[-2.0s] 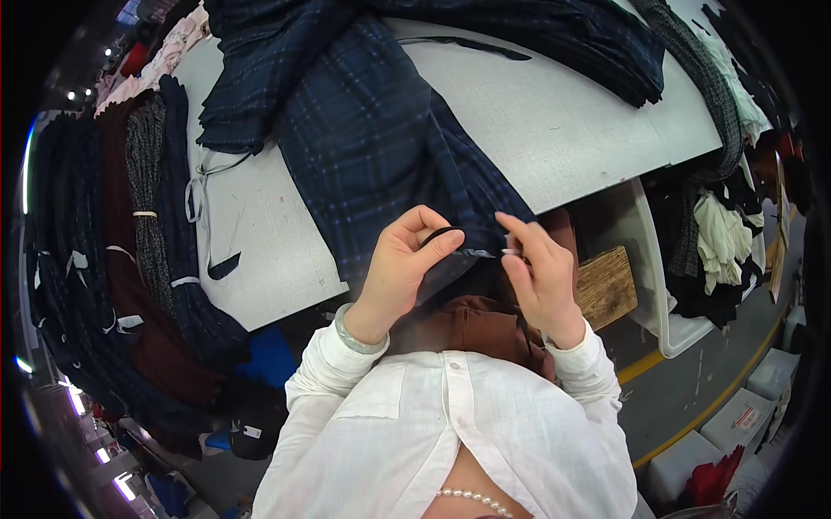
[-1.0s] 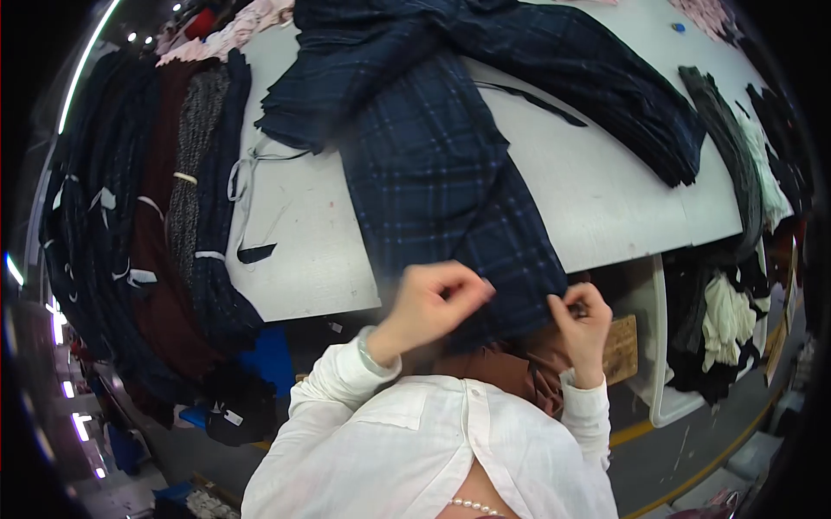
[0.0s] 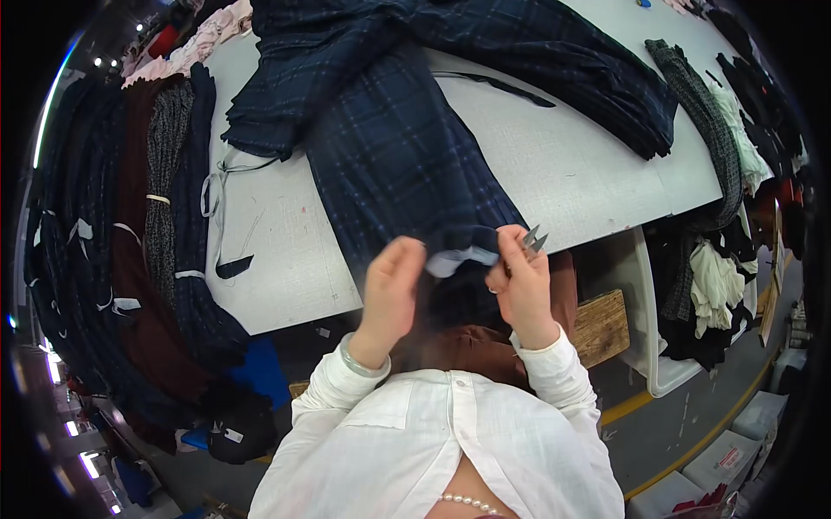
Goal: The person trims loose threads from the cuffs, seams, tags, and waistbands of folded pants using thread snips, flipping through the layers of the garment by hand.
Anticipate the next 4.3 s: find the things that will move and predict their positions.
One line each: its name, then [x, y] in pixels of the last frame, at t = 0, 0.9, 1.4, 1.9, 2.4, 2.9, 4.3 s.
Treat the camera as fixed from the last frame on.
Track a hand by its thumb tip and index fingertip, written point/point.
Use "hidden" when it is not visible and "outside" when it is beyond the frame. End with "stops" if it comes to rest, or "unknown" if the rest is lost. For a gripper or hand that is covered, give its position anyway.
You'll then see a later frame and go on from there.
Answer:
navy plaid pants stack: [392, 143] [372, 145] [364, 117] [396, 135] [412, 138] [403, 138] [405, 151]
metal thread snips: [531, 243] [553, 274] [547, 263] [541, 253] [541, 279] [542, 278] [533, 278]
left hand: [415, 248]/[427, 251] [418, 343]/[421, 343] [277, 106]/[280, 117] [423, 319]/[425, 304] [497, 292]/[496, 277] [466, 289]/[453, 283] [472, 267]/[466, 267]
right hand: [504, 235]/[497, 240] [540, 265]/[539, 252] [562, 255]/[558, 246] [532, 249]/[517, 254] [504, 277]/[518, 285] [506, 279]/[515, 284] [524, 284]/[528, 253]

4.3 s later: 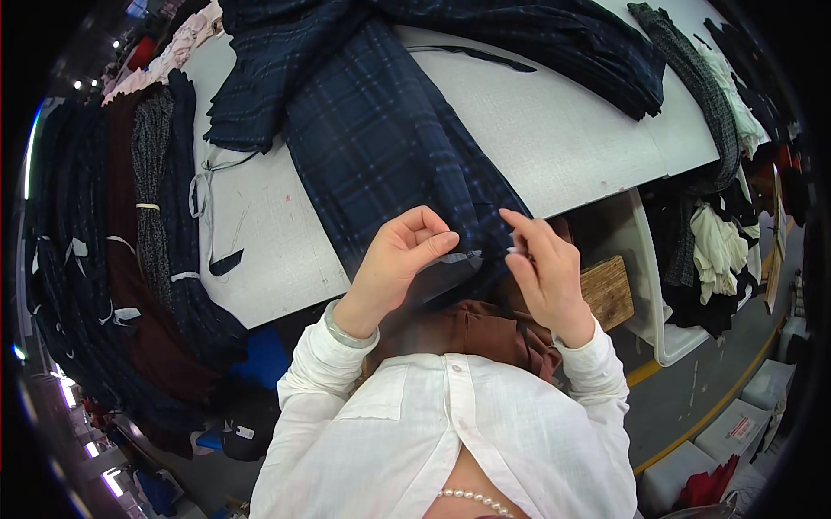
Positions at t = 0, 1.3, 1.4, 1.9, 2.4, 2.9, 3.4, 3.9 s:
navy plaid pants stack: [370, 123] [366, 113] [360, 115] [333, 103] [329, 93] [361, 127] [373, 121] [368, 117]
metal thread snips: [518, 244] [522, 256] [564, 269] [547, 242] [502, 222] [507, 222] [521, 262] [517, 229]
left hand: [451, 237]/[446, 237] [432, 259]/[434, 248] [411, 292]/[414, 275] [264, 130]/[264, 136] [311, 154]/[294, 139] [398, 346]/[394, 335] [466, 266]/[462, 258] [414, 223]/[418, 225]
right hand: [509, 251]/[510, 217] [500, 253]/[513, 253] [548, 248]/[558, 264] [519, 226]/[540, 240] [472, 211]/[481, 219] [473, 224]/[477, 226] [480, 263]/[476, 244] [494, 224]/[485, 228]

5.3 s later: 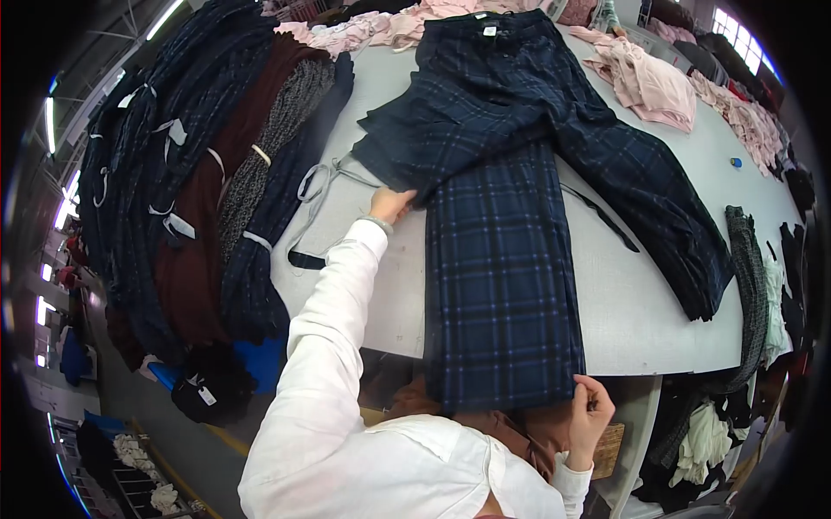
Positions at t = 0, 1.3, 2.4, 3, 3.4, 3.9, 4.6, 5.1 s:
navy plaid pants stack: [496, 208] [555, 255] [509, 239] [501, 199] [513, 199] [538, 250] [544, 259] [527, 251]
metal thread snips: [591, 402] [579, 421] [594, 380] [593, 405] [602, 376] [595, 404] [600, 392] [604, 384]
left hand: [409, 194]/[405, 197] [552, 399]/[559, 389] [457, 338]/[465, 333] [449, 128]/[446, 144] [487, 189]/[494, 177] [512, 414]/[518, 405] [551, 371]/[552, 363] [444, 350]/[450, 350]
right hand: [580, 385]/[578, 378] [560, 404]/[564, 385] [570, 375]/[573, 371] [582, 387]/[579, 383] [589, 363]/[577, 356] [572, 396]/[576, 392] [585, 379]/[581, 375] [594, 372]/[588, 370]

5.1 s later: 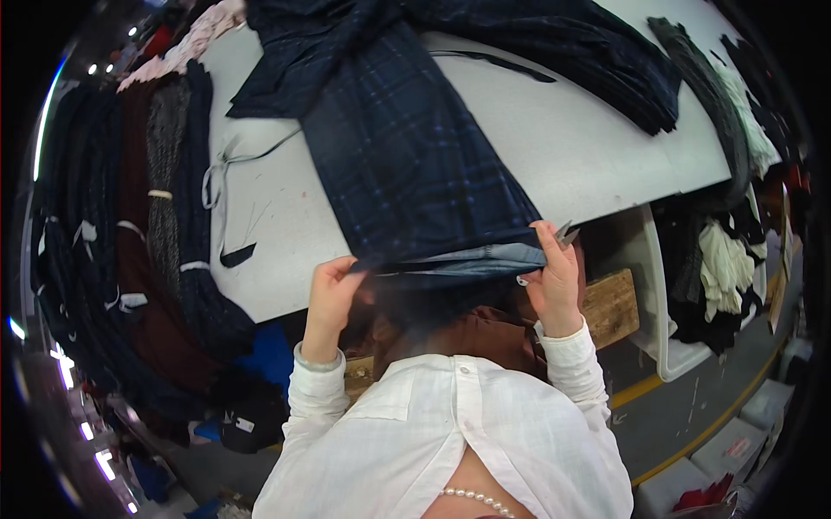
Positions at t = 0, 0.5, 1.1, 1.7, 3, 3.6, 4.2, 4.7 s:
navy plaid pants stack: [393, 130] [365, 116] [349, 92] [366, 108] [349, 79] [351, 88] [374, 139] [343, 105]
metal thread snips: [564, 236] [573, 285] [567, 272] [533, 256] [540, 291] [537, 273] [534, 237] [562, 267]
left hand: [368, 273]/[376, 270] [402, 337]/[410, 328] [266, 88]/[264, 93] [412, 215]/[417, 170] [495, 295]/[490, 287] [465, 260]/[465, 262] [320, 255]/[331, 252] [377, 319]/[370, 321]
right hand: [545, 226]/[536, 226] [560, 278]/[555, 265] [545, 257]/[538, 257] [501, 251]/[505, 240] [499, 287]/[500, 276] [498, 264]/[493, 256] [519, 226]/[508, 235] [536, 258]/[546, 253]

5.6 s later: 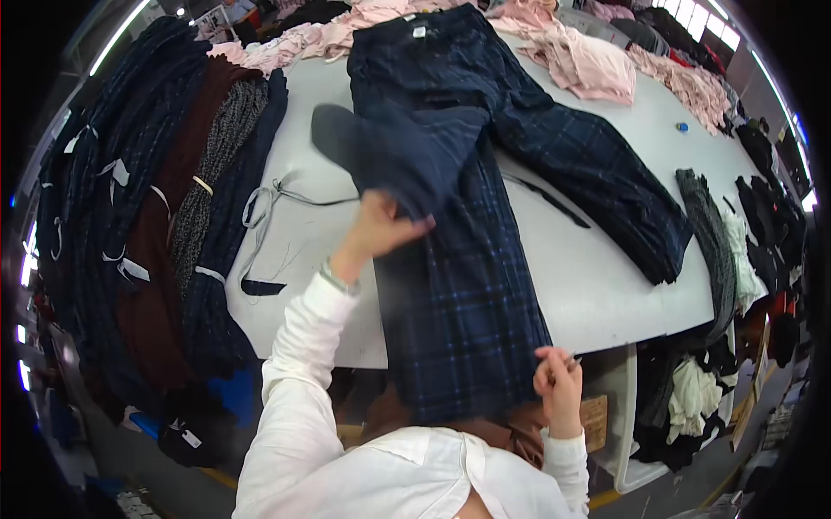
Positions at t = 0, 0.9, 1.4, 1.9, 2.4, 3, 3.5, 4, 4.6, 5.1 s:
navy plaid pants stack: [448, 201] [490, 261] [482, 261] [450, 245] [498, 290] [467, 230] [504, 270] [487, 267] [450, 237] [466, 240]
metal thread snips: [569, 365] [557, 382] [544, 386] [532, 390] [561, 419] [557, 436] [588, 397] [576, 391] [571, 417] hidden
left hand: [428, 212]/[429, 188] [464, 439]/[475, 404] [382, 320]/[378, 294] [400, 218]/[394, 223] [451, 391]/[464, 390] [530, 415]/[534, 407] [480, 390]/[477, 385] [449, 345]/[467, 344] [406, 327]/[408, 327] [488, 426]/[485, 417]
right hand: [553, 351]/[540, 353] [536, 375]/[531, 364] [524, 380]/[519, 370] [511, 380]/[502, 377] [556, 409]/[540, 404] [541, 420]/[540, 399] [578, 387]/[572, 380] [565, 380]/[559, 380] [561, 408]/[565, 416] [576, 382]/[541, 378]

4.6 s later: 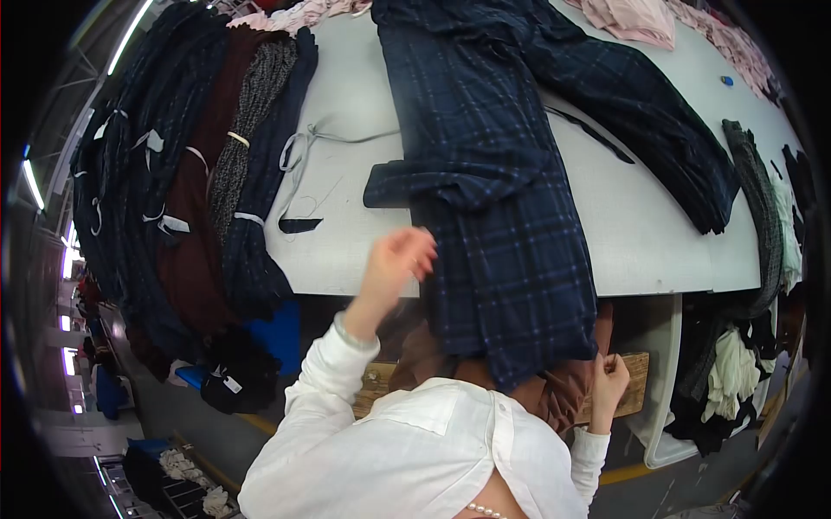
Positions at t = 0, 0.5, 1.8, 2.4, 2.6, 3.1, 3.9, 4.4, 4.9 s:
navy plaid pants stack: [483, 162] [486, 149] [508, 113] [502, 100] [501, 103] [504, 106] [796, 324] stops
metal thread snips: [609, 367] hidden [589, 368] [591, 349] [614, 331] [587, 347] hidden hidden hidden
left hand: [430, 245]/[433, 246] [512, 358]/[508, 346] [573, 357]/[575, 344] [550, 311]/[558, 304] [526, 322]/[527, 311] [441, 288]/[453, 282] unknown
right hand: [599, 356]/[602, 366] [614, 320]/[575, 311] [570, 347]/[580, 346] [574, 326]/[572, 322] [596, 317]/[594, 318] [560, 339]/[559, 332] [715, 503]/outside outside outside

